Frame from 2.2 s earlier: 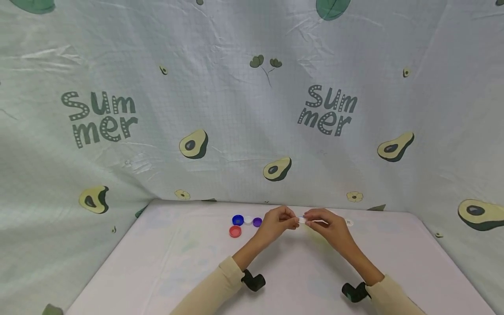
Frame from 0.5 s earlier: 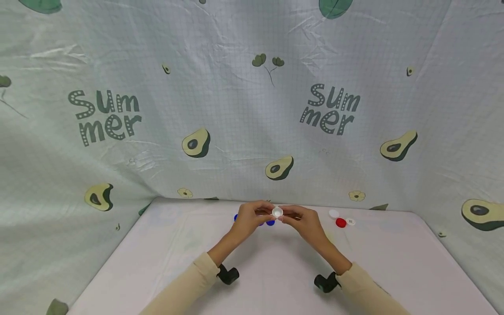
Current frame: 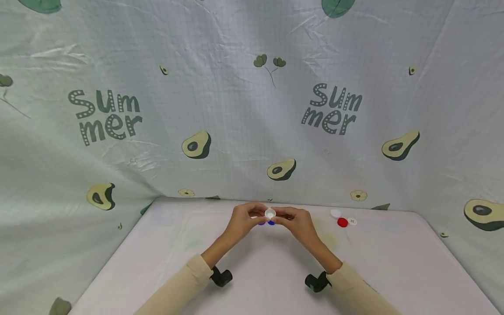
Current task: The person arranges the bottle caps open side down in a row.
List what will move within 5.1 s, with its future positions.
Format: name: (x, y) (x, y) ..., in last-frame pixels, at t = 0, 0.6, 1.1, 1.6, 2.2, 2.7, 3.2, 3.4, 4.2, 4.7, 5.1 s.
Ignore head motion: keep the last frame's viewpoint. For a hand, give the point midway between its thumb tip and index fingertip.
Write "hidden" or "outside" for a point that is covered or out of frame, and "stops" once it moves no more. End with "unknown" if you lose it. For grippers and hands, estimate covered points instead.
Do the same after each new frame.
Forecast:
white bottle cap: (270, 214) (262, 223) (254, 226) (250, 225) (249, 226) stops
left hand: (265, 215) (257, 224) (248, 227) (245, 226) (244, 226) (244, 229) (249, 224) (261, 225) (313, 223) (333, 223) (336, 225)
right hand: (269, 215) (260, 224) (252, 227) (249, 226) (249, 227) (250, 229) (257, 224) (271, 223) (344, 227) stops

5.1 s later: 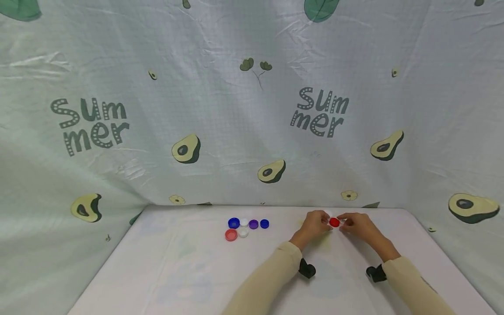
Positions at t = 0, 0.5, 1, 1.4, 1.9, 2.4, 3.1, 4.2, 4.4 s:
red bottle cap: (335, 222) (335, 222) (336, 225) (329, 222) (317, 220) (307, 218) (288, 218) (263, 225) (261, 223)
left hand: (327, 224) (328, 225) (329, 225) (322, 221) (311, 220) (300, 218) (281, 218) (256, 222) (253, 223)
right hand: (337, 224) (336, 224) (335, 226) (328, 224) (316, 222) (305, 220) (286, 219) (262, 226) (259, 225)

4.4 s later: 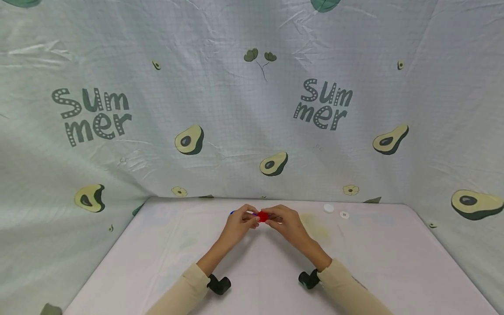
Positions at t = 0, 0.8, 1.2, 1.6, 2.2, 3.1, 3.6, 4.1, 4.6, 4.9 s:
red bottle cap: (263, 216) (255, 217) (255, 222) (254, 224) stops
left hand: (256, 216) (251, 219) (250, 223) (248, 225) (252, 222) (322, 220) (338, 217) (340, 220) (340, 221) (335, 220)
right hand: (261, 218) (253, 219) (254, 222) (255, 225) (261, 223) (348, 218) (347, 218) (345, 221) (344, 223) (340, 222)

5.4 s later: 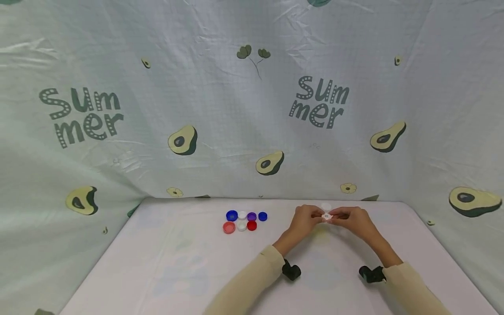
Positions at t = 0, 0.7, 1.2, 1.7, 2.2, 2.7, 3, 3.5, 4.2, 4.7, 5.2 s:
small white bottle cap with printed mark: (326, 216) (312, 216) (300, 215) (287, 214) (278, 213) (271, 210) (266, 212) (264, 217) (263, 221) stops
left hand: (322, 217) (307, 216) (293, 212) (280, 213) (273, 214) (266, 213) (262, 214) (259, 218) (257, 223) stops
right hand: (326, 218) (311, 218) (298, 217) (286, 216) (277, 215) (269, 212) (265, 214) (263, 218) (263, 222) stops

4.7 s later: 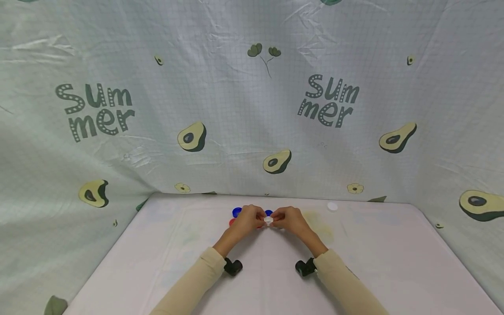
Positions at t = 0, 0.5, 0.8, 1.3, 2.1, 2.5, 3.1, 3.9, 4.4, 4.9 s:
wide white bottle cap: (332, 206) (332, 206) (332, 206) (333, 204) (334, 202) (334, 203) (331, 199) (321, 204) (317, 208) (309, 212)
left hand: (263, 222) (262, 222) (273, 218) (311, 209) (326, 204) (327, 203) (324, 200) (314, 205) (310, 208) (301, 213)
right hand: (268, 222) (269, 222) (280, 220) (327, 209) (333, 205) (333, 205) (330, 201) (321, 205) (317, 208) (307, 213)

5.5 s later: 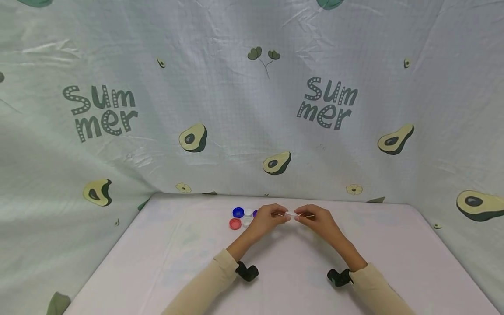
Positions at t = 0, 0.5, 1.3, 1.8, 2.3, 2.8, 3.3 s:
wide white bottle cap: (291, 214) (274, 218) (253, 217) (239, 223) (233, 231) (232, 235) hidden
left hand: (286, 215) (267, 216) (246, 218) (232, 223) (226, 232) (225, 236) unknown
right hand: (292, 216) (273, 218) (253, 217) (239, 224) (235, 233) (234, 237) unknown

